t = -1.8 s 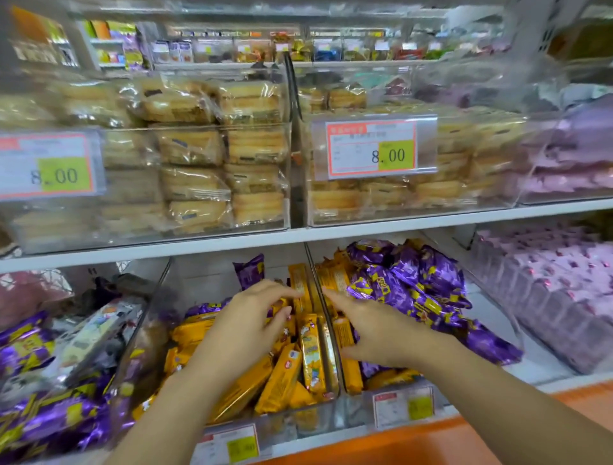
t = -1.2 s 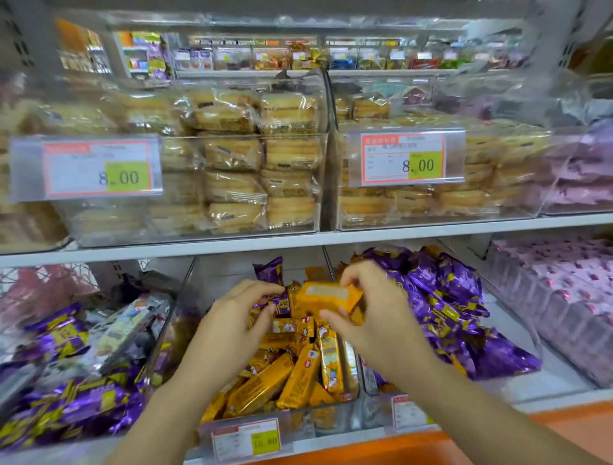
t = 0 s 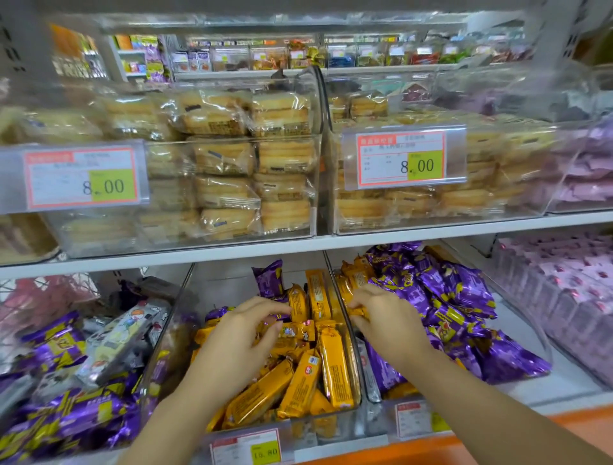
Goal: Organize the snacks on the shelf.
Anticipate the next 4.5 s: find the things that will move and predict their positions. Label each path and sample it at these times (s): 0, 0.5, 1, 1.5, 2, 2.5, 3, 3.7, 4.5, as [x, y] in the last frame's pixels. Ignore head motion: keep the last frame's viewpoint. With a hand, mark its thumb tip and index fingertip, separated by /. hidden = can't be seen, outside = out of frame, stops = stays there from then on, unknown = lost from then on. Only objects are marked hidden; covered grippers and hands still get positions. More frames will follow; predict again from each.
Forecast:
orange snack bar: [353, 297] [271, 371] [291, 362] [239, 376] stops
white cartoon snack packet: [369, 370] [369, 370] [369, 370] [368, 364] [358, 300] [297, 349] stops
purple snack packets: [220, 314] [220, 314] [220, 314] [220, 314] [220, 314] [220, 314] [227, 312] [219, 307] [376, 290]
left hand: [283, 321]/[298, 308] [245, 317]/[261, 294] [307, 375]/[309, 328] [274, 403]/[276, 331] [262, 408]/[267, 360] [191, 326]/[201, 314] [147, 317]/[164, 303] [156, 315]/[167, 299] [315, 319]/[325, 297]
right hand: [349, 309]/[346, 299] [298, 357]/[276, 332] [359, 357]/[345, 311] [359, 367]/[351, 342] [353, 308]/[354, 290] [255, 322]/[255, 308] [244, 301]/[239, 303] [221, 293]/[220, 294] [387, 279]/[387, 281]

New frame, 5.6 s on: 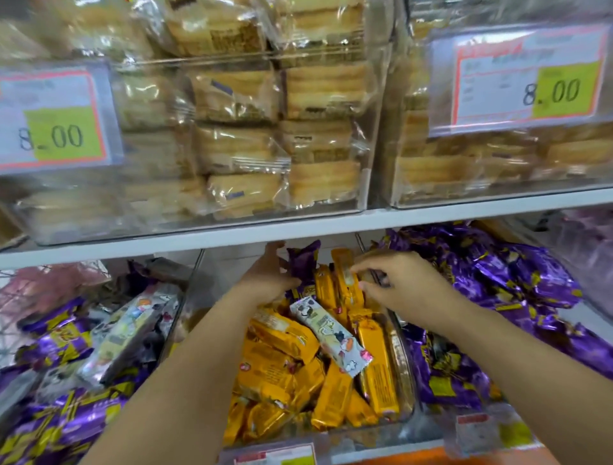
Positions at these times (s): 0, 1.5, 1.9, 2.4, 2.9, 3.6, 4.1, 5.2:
white cartoon snack packet: [330, 335] [330, 335] [330, 335] [337, 347] [271, 325] [246, 292] stops
bunch of purple snack packets: [302, 264] [345, 279] [461, 283] hidden hidden hidden hidden hidden
purple snack packet: hidden hidden [305, 282] [305, 282] [305, 282] [304, 277] [303, 280] [400, 259]
left hand: [300, 282]/[285, 241] [313, 292]/[331, 253] [435, 307]/[432, 256] [350, 332]/[346, 321] [290, 287]/[300, 280] [295, 280]/[294, 259] [278, 271]/[286, 278] [360, 292]/[358, 291]
right hand: [354, 276]/[343, 263] [351, 301]/[352, 244] [484, 285]/[469, 258] [380, 292]/[363, 273] [342, 290]/[327, 269] [343, 289]/[329, 267] [344, 290]/[330, 270] [415, 282]/[398, 262]

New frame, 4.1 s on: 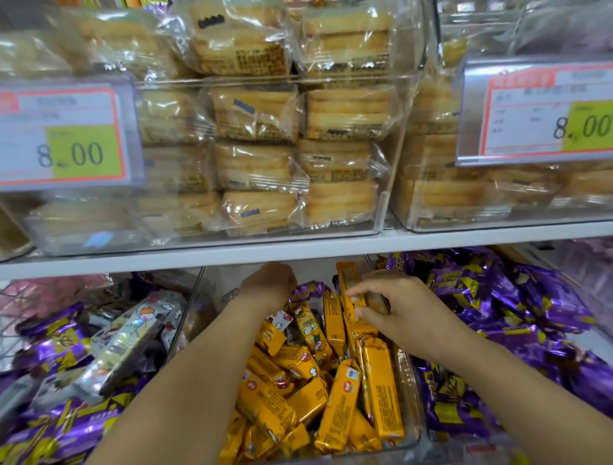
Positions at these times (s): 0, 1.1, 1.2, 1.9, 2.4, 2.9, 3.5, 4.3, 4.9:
purple snack packet: [306, 291] [410, 278] [406, 274] hidden hidden hidden hidden hidden hidden
purple snack packet: hidden hidden hidden [354, 298] [341, 269] [439, 331] hidden hidden hidden
orange snack bar: [515, 411] [515, 411] [515, 411] [515, 411] [515, 411] [515, 411] [524, 406] [509, 406] [607, 340]
left hand: [281, 281]/[289, 288] [365, 307]/[363, 306] [356, 301]/[357, 305] [347, 293]/[347, 276] [317, 251]/[325, 257] [435, 342]/[443, 331] [479, 415]/[470, 379] [479, 428]/[475, 408] [481, 410]/[480, 405]
right hand: [351, 306]/[337, 285] [425, 303]/[407, 281] [410, 310]/[388, 294] [381, 313]/[367, 292] [420, 313]/[403, 301] [537, 400]/[515, 372] [520, 405]/[507, 381] [508, 419]/[510, 411] outside

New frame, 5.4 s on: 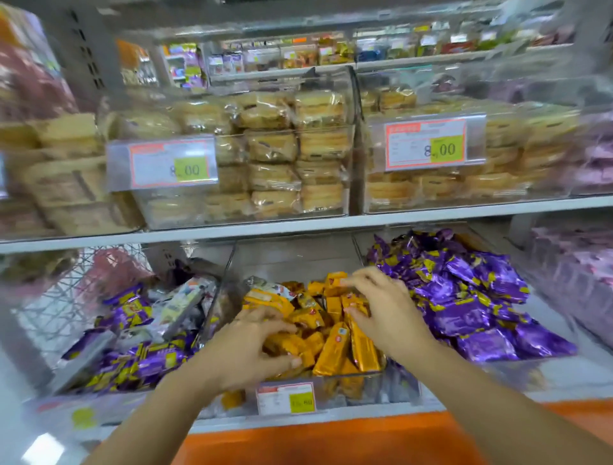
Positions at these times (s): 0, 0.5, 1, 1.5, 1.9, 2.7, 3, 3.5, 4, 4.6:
orange snack bar: [477, 242] [477, 242] [477, 242] [477, 242] [477, 242] [478, 247] [480, 240] [495, 270] [306, 295] hidden
left hand: [306, 361]/[300, 325] [289, 315]/[299, 279] [301, 336]/[315, 314] [342, 287]/[357, 275] [468, 263]/[478, 251] [501, 310]/[501, 275] [500, 308]/[498, 274] [472, 279]/[470, 240] [316, 306]/[302, 273] [429, 322]/[445, 273]
right hand: [343, 309]/[336, 289] [318, 335]/[318, 306] [352, 344]/[347, 328] [382, 311]/[371, 301] [498, 295]/[500, 253] [482, 266]/[465, 245] [483, 240]/[474, 235] [509, 287]/[503, 262] [471, 336]/[466, 275] [455, 306]/[453, 288]

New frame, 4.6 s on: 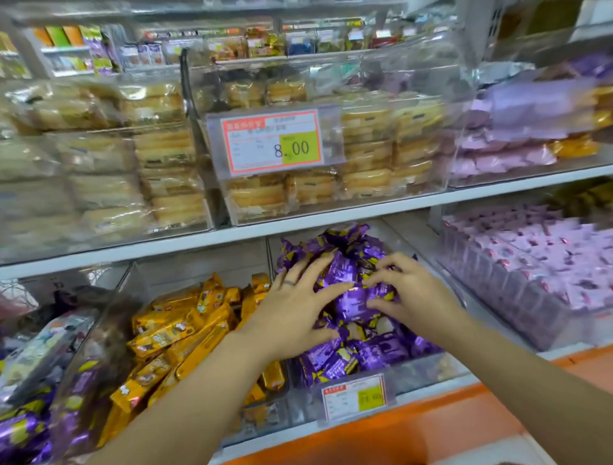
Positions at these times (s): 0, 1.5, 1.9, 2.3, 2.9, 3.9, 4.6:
orange snack bar: hidden hidden [359, 291] [349, 297] [344, 274] [263, 306] hidden
left hand: [340, 330]/[354, 276] [349, 305]/[363, 263] [346, 343]/[357, 304] [343, 344]/[354, 318] [327, 301]/[321, 258] [276, 297]/[284, 279] [273, 285]/[284, 273]
right hand: [368, 308]/[366, 289] [359, 323]/[359, 285] [370, 290]/[360, 282] [355, 300]/[350, 273] [350, 284]/[346, 255] [358, 305]/[348, 307] [312, 283]/[299, 270]

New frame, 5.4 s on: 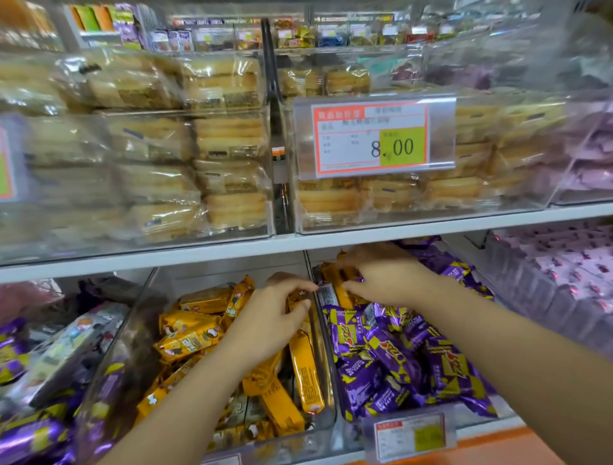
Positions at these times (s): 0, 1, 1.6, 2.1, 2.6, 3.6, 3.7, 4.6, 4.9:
bunch of orange snack bars: [342, 281] [334, 279] [340, 278] [341, 284] [322, 288] [254, 336] [257, 337] [270, 355] [270, 355]
white snack packet: [328, 296] [328, 296] [328, 296] [328, 296] [328, 295] [329, 291] [332, 283] [293, 313] hidden
left hand: [311, 297]/[322, 284] [291, 306]/[303, 292] [298, 300]/[309, 287] [300, 298]/[313, 285] [339, 320]/[329, 255] [256, 336]/[250, 311] [258, 335]/[252, 313] [299, 299]/[305, 280] [308, 295]/[314, 278]
right hand: [338, 279]/[331, 261] [326, 310]/[322, 257] [325, 303]/[328, 259] [343, 302]/[329, 267] [317, 311]/[307, 258] [319, 308]/[315, 284] [319, 296]/[318, 276] [326, 270]/[331, 244] [327, 284]/[313, 260]

